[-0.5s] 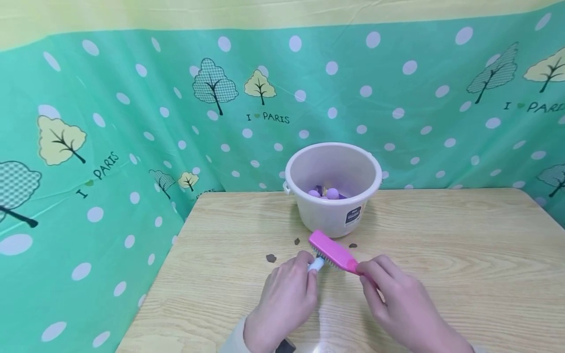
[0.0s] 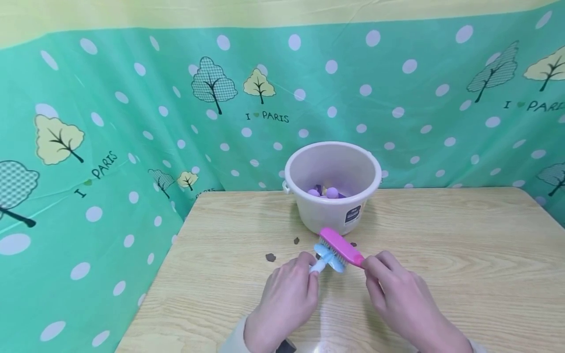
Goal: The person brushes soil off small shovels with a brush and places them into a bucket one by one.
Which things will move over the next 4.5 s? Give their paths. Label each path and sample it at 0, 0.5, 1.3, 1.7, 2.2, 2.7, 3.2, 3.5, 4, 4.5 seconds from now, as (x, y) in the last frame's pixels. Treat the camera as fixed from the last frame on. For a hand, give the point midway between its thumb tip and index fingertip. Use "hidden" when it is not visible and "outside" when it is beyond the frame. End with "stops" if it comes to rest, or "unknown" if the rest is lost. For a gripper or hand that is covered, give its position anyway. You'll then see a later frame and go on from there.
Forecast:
small light blue shovel: (325, 260) (325, 260) (330, 260) (328, 258) (327, 257) (328, 254) (329, 252) (329, 249) (330, 233) (336, 192)
pink brush: (346, 249) (346, 248) (362, 244) (375, 240) (395, 237) (398, 237) (403, 235) (408, 233) (409, 232) (404, 236)
left hand: (313, 271) (313, 272) (317, 273) (316, 271) (314, 271) (314, 268) (314, 267) (313, 266) (311, 250) (314, 207)
right hand: (365, 276) (366, 274) (377, 263) (394, 253) (417, 246) (417, 247) (416, 249) (421, 249) (421, 248) (416, 251)

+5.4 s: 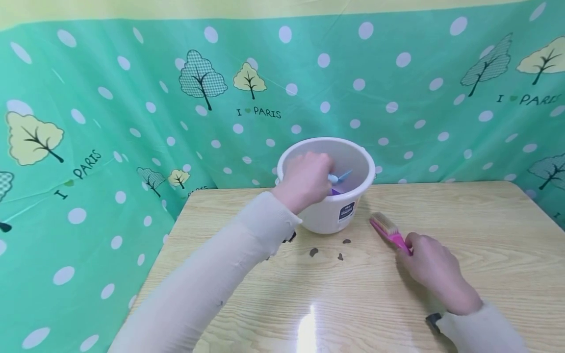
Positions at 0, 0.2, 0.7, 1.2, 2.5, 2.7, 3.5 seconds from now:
small light blue shovel: (338, 178) (342, 181) hidden hidden (341, 191) stops
left hand: (325, 183) (328, 182) (336, 185) (342, 186) (341, 179) (333, 174) (320, 212)
right hand: (402, 256) (399, 258) (398, 260) (398, 262) (400, 267) (399, 266) (388, 246)

